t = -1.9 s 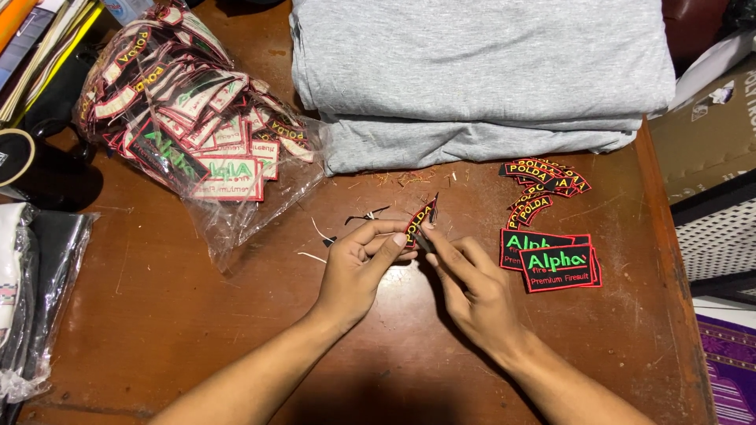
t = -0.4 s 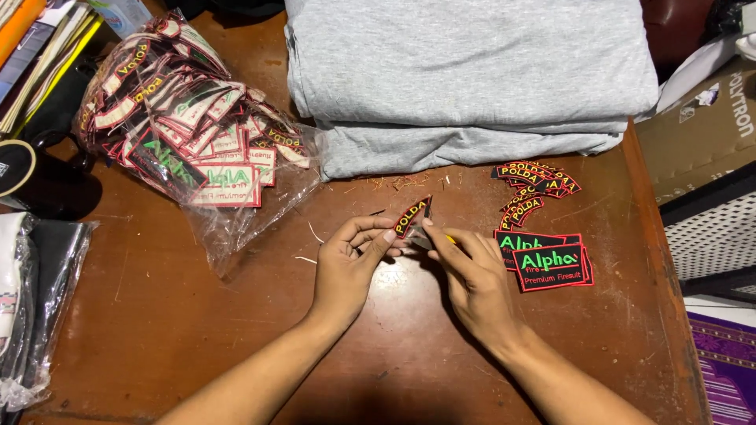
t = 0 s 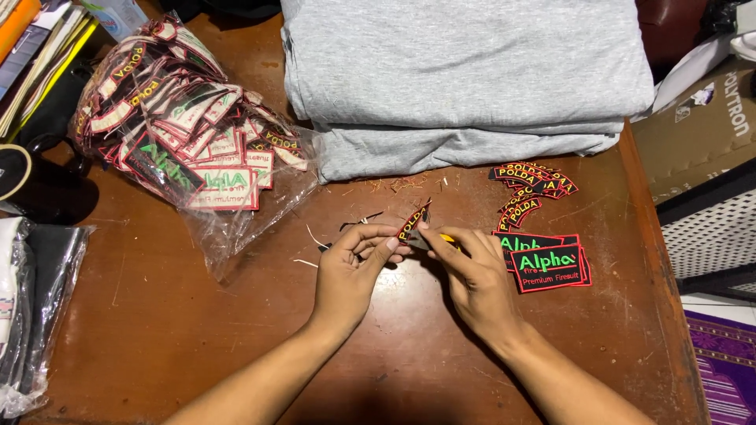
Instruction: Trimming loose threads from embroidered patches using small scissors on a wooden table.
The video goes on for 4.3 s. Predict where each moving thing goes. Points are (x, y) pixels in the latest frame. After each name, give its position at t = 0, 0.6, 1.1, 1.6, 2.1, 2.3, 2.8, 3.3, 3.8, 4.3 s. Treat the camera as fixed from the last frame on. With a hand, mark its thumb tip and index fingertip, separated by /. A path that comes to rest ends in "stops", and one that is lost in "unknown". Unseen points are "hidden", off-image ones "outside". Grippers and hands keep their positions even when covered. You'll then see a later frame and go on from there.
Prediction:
curved black POLDA patch: (412, 222) (413, 227) (415, 230) (411, 225) (405, 221) (403, 219) (405, 223) (412, 229) (409, 231) (409, 237)
left hand: (396, 239)/(397, 228) (395, 240)/(393, 226) (394, 244)/(387, 228) (385, 239)/(378, 229) (383, 238)/(376, 231) (383, 237)/(376, 231) (384, 240)/(379, 235) (390, 242)/(385, 236) stops
right hand: (433, 255)/(419, 233) (435, 254)/(419, 239) (445, 255)/(422, 244) (445, 249)/(425, 238) (444, 248)/(427, 238) (451, 250)/(432, 231) (454, 252)/(428, 232) (437, 252)/(423, 237) (431, 257)/(420, 239) (427, 260)/(418, 242)

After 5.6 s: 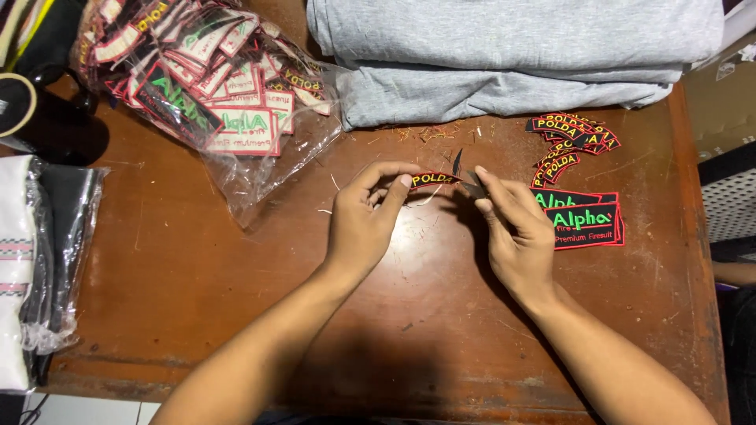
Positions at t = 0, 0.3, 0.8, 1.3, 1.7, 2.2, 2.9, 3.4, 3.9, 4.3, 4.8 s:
curved black POLDA patch: (431, 178) (442, 188) (426, 184) (418, 180) (425, 189) (418, 194) (425, 186) (415, 163) (406, 166) (411, 164) (413, 165)
yellow-handled thread snips: (484, 196) (480, 201) (511, 199) (468, 188) (473, 192) (462, 201) (472, 189) (449, 183) (434, 186) stops
left hand: (406, 175)/(415, 165) (424, 182)/(438, 172) (402, 179)/(408, 171) (391, 171)/(396, 163) (400, 178)/(406, 161) (399, 195)/(412, 173) (399, 183)/(405, 170) (392, 168)/(400, 156) (397, 178)/(400, 167) (395, 178)/(405, 170) (399, 177)/(403, 176)
right hand: (481, 198)/(482, 170) (472, 206)/(476, 176) (492, 191)/(495, 168) (444, 177)/(444, 194) (450, 185)/(447, 197) (435, 190)/(437, 196) (448, 181)/(448, 190) (432, 186)/(441, 154) (419, 190)/(421, 162) (427, 195)/(431, 165) (424, 197)/(429, 167)

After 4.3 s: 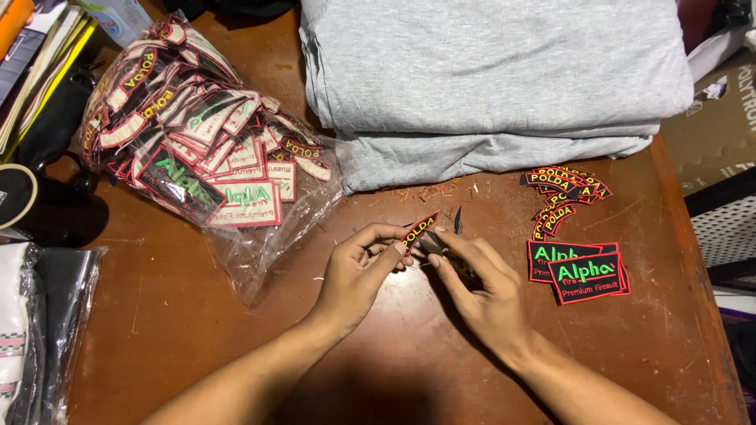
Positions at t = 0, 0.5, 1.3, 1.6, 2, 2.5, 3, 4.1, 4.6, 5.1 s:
right hand: (435, 263)/(438, 234) (433, 265)/(436, 236) (435, 273)/(433, 241) (448, 266)/(430, 243) (446, 271)/(429, 248) (432, 260)/(419, 241) (434, 262)/(423, 242) (433, 271)/(428, 246) (441, 263)/(435, 233) (433, 270)/(430, 242)

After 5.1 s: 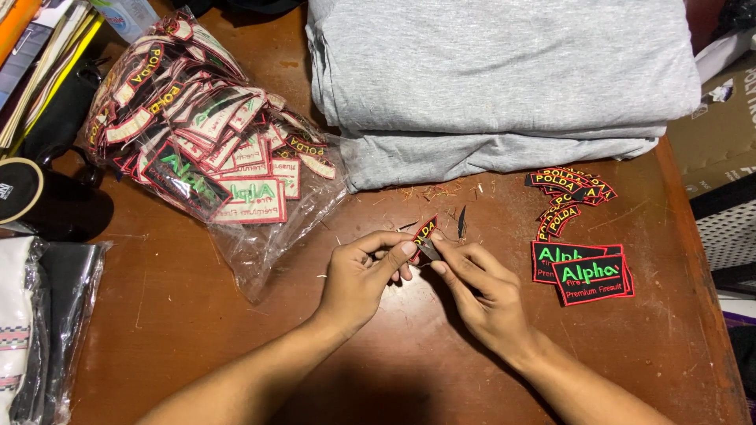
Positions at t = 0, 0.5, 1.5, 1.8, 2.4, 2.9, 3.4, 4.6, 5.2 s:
curved black POLDA patch: (423, 234) (423, 234) (423, 232) (422, 232) (422, 232) (422, 232) (421, 231) (428, 253) (416, 251)
yellow-handled thread snips: (444, 260) (444, 259) (448, 255) (451, 252) (447, 257) (454, 250) (457, 246) (480, 256) (454, 253)
right hand: (438, 270)/(435, 242) (437, 271)/(435, 242) (445, 265)/(441, 237) (445, 263)/(447, 231) (432, 261)/(432, 239) (441, 255)/(443, 234) (446, 248)/(448, 225) (449, 251)/(449, 242) (434, 260)/(445, 224)

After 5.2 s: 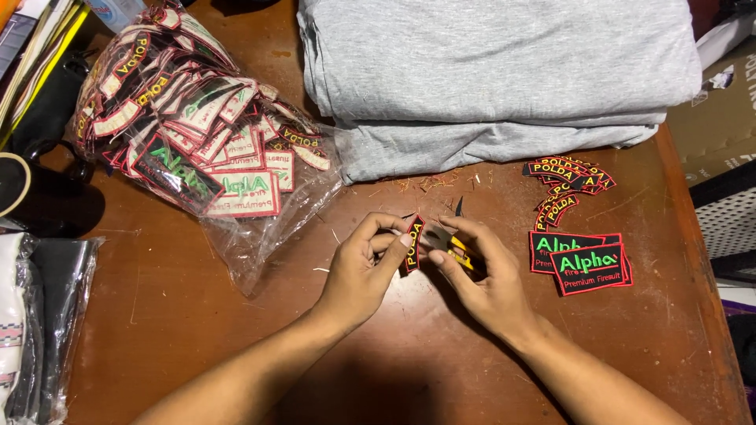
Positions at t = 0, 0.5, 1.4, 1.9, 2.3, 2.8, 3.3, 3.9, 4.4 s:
right hand: (431, 252)/(441, 215) (431, 249)/(428, 221) (440, 258)/(428, 236) (443, 261)/(424, 240) (436, 253)/(422, 234) (436, 253)/(424, 233) (434, 255)/(420, 236) (429, 253)/(416, 234) (443, 244)/(434, 220)

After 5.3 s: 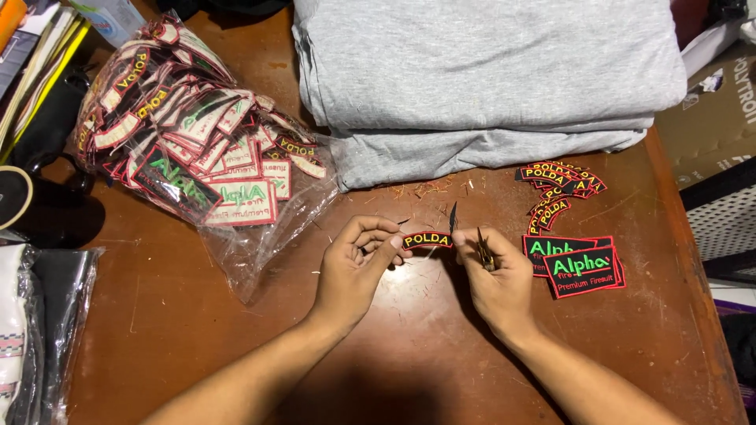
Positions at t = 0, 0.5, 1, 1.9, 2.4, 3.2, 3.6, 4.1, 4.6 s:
curved black POLDA patch: (426, 240) (427, 238) (423, 245) (423, 254) (430, 270) (407, 261) (409, 269) stops
yellow-handled thread snips: (484, 251) (482, 250) (469, 261) (472, 259) (463, 263) (440, 257) stops
left hand: (397, 239)/(395, 229) (405, 247)/(401, 223) (413, 251)/(414, 228) (416, 260)/(420, 255) (421, 262)/(425, 259) (400, 243)/(406, 248) (409, 255)/(413, 259) stops
right hand: (457, 236)/(455, 243) (451, 236)/(449, 240) (436, 257)/(437, 255) (437, 249)/(434, 245) (443, 256)/(438, 254) (427, 265)/(425, 233) (430, 266)/(426, 245) stops

